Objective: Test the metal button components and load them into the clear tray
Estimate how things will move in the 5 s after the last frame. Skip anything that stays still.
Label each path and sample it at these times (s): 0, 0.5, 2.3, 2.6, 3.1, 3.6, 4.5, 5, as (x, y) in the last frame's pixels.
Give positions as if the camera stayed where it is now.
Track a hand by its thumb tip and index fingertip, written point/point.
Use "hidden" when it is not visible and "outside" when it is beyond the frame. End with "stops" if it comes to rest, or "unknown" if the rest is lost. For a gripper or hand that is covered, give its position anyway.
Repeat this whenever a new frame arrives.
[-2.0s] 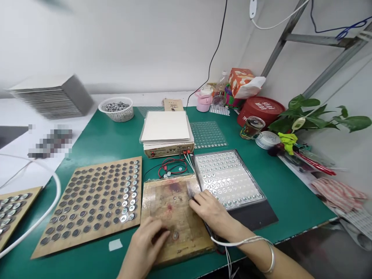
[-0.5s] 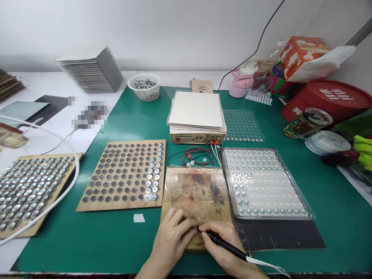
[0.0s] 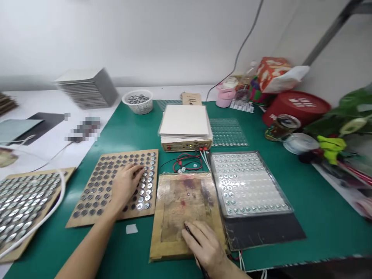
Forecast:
black test probe with white cable: (195, 246) (249, 190) (257, 187) (260, 211) (214, 246) (194, 246) (261, 183) (262, 180)
small round metal button: (218, 199) (243, 173) hidden hidden hidden hidden hidden hidden
small round metal button: hidden (143, 166) (248, 172) hidden hidden hidden hidden hidden
small round metal button: hidden hidden (139, 187) (188, 233) (189, 232) (213, 209) (248, 174) hidden
small round metal button: hidden hidden hidden hidden hidden hidden (172, 218) (187, 231)
left hand: (145, 170)/(145, 170) (148, 167)/(144, 171) (142, 186)/(137, 192) (182, 229)/(178, 234) (186, 231)/(189, 230) (143, 185)/(142, 186) (172, 217)/(168, 219) (187, 231)/(187, 230)
right hand: (195, 243)/(181, 236) (244, 174)/(238, 174) (252, 175)/(245, 172) (235, 194)/(230, 189) (194, 235)/(191, 241) (192, 243)/(179, 236) (250, 177)/(248, 176) (252, 172)/(249, 171)

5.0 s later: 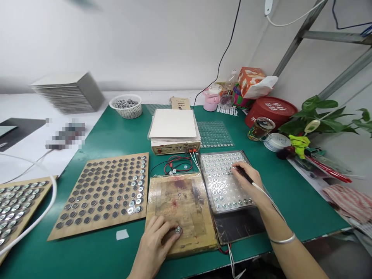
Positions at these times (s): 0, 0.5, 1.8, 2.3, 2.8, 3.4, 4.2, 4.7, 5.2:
black test probe with white cable: (245, 175) (206, 240) (247, 178) (212, 240) (204, 237) (211, 242) (217, 234) (204, 239) (204, 238)
small round metal button: (178, 229) (181, 230) (239, 170) hidden hidden hidden hidden hidden hidden
small round metal button: hidden hidden (134, 179) (180, 230) (181, 229) hidden hidden hidden hidden
left hand: (179, 229)/(179, 229) (179, 229)/(179, 230) (135, 179)/(132, 183) (180, 231)/(179, 233) (180, 229)/(179, 232) (136, 177)/(134, 177) (179, 230)/(179, 233) (178, 228)/(180, 229) (178, 228)/(179, 230)
right hand: (236, 169)/(233, 168) (186, 233)/(182, 238) (243, 170)/(239, 169) (193, 226)/(189, 228) (186, 232)/(185, 239) (205, 215)/(194, 214) (201, 215)/(196, 217) (186, 231)/(183, 238) (185, 230)/(184, 238)

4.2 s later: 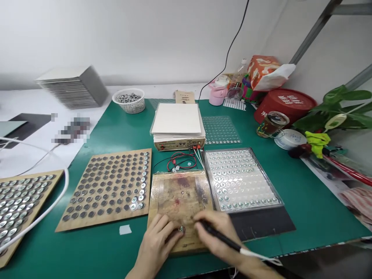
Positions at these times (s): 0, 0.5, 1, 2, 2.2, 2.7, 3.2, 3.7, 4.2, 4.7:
black test probe with white cable: (221, 236) (206, 240) (207, 239) (267, 179) (265, 180) (208, 241) (207, 240) (207, 238) (206, 240) (185, 246)
small round metal button: (181, 229) (182, 228) (183, 229) (258, 168) hidden hidden hidden hidden hidden hidden
small round metal button: hidden hidden hidden (135, 198) (157, 214) (181, 229) (182, 229) (180, 228) (180, 228) hidden
small round metal button: hidden hidden hidden hidden hidden hidden hidden hidden (135, 204) (168, 224)
left hand: (181, 229)/(181, 232) (180, 227)/(182, 227) (180, 227)/(181, 228) (135, 196)/(131, 199) (158, 218)/(155, 217) (179, 228)/(180, 229) (180, 226)/(180, 229) (146, 213)/(147, 212) (134, 205)/(131, 207) (166, 224)/(166, 227)
right hand: (204, 216)/(199, 217) (188, 231)/(185, 237) (187, 229)/(186, 237) (263, 170)/(256, 168) (261, 170)/(254, 167) (188, 234)/(183, 237) (187, 231)/(184, 238) (187, 230)/(184, 236) (187, 231)/(185, 239) (181, 242)/(171, 235)

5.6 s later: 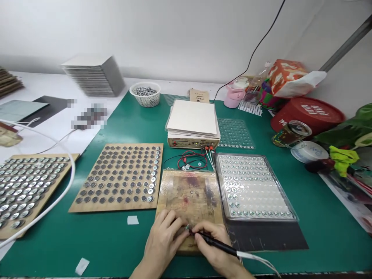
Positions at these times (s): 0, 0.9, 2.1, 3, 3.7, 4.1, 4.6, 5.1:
black test probe with white cable: (217, 244) (197, 246) (219, 248) (214, 253) (265, 193) (257, 192) (250, 191) (251, 189)
brown cardboard sheet of buttons: (120, 177) (120, 177) (120, 177) (120, 177) (120, 177) (120, 177) (128, 175) (132, 168)
small round metal button: hidden (150, 198) (191, 231) hidden (252, 177) hidden hidden hidden
small round metal button: hidden hidden hidden hidden (151, 183) (178, 213) (189, 224) (189, 224)
left hand: (188, 226)/(186, 228) (150, 198)/(148, 198) (189, 228)/(191, 227) (154, 188)/(150, 186) (154, 181)/(149, 187) (179, 212)/(176, 216) (100, 175)/(92, 172) (106, 160)/(102, 164)
right hand: (199, 232)/(195, 238) (195, 238)/(181, 231) (199, 235)/(194, 239) (212, 225)/(200, 223) (254, 183)/(249, 180) (247, 184)/(244, 182) (245, 182)/(241, 182) (246, 183)/(241, 181)

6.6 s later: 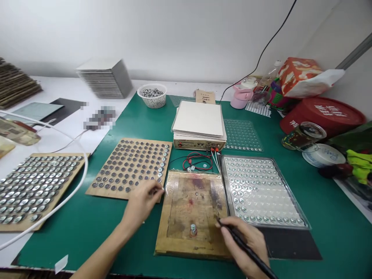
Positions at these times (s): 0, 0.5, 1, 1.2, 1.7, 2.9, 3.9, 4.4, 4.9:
black test probe with white cable: (245, 248) (224, 252) (221, 251) (223, 256) (261, 231) (221, 251) (281, 202) (294, 216) (222, 250)
small round metal button: (163, 189) (195, 231) (194, 230) (195, 230) hidden hidden hidden hidden hidden
small round metal button: hidden hidden hidden hidden hidden hidden (159, 174) (193, 231) (194, 231)
left hand: (164, 191)/(163, 196) (193, 230)/(194, 228) (191, 229)/(195, 223) (188, 226)/(195, 220) (186, 231)/(188, 228) (191, 229)/(197, 227) (161, 172)/(156, 176) (191, 231)/(189, 234) (194, 229)/(194, 227)
right hand: (226, 225)/(223, 221) (203, 237)/(198, 239) (202, 235)/(198, 242) (204, 236)/(198, 239) (248, 206)/(239, 200) (202, 236)/(197, 240) (274, 189)/(268, 184) (265, 195)/(261, 187) (201, 235)/(196, 237)

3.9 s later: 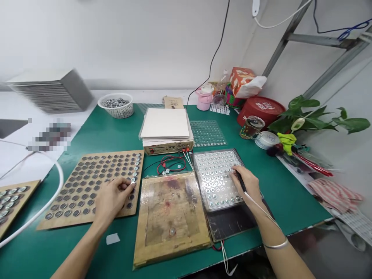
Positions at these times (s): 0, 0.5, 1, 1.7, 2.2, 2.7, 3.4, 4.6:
black test probe with white cable: (241, 181) (246, 189) (199, 237) (197, 235) (188, 242) (217, 239) (251, 175) (197, 235)
small round metal button: (133, 184) (172, 230) (173, 229) (174, 228) (186, 219) (198, 211) (237, 171) hidden
small round metal button: hidden hidden hidden hidden (134, 178) (136, 180) (173, 227) (174, 227)
left hand: (134, 181)/(130, 186) (170, 230)/(169, 233) (173, 227)/(173, 225) (171, 226)/(172, 227) (134, 179)/(132, 178) (140, 183)/(136, 186) (172, 228)/(173, 227) (170, 224)/(171, 225)
right hand: (234, 172)/(231, 169) (226, 178)/(224, 173) (180, 231)/(175, 234) (180, 229)/(179, 237) (187, 227)/(175, 227) (208, 213)/(198, 216) (239, 169)/(238, 167) (180, 230)/(179, 238)

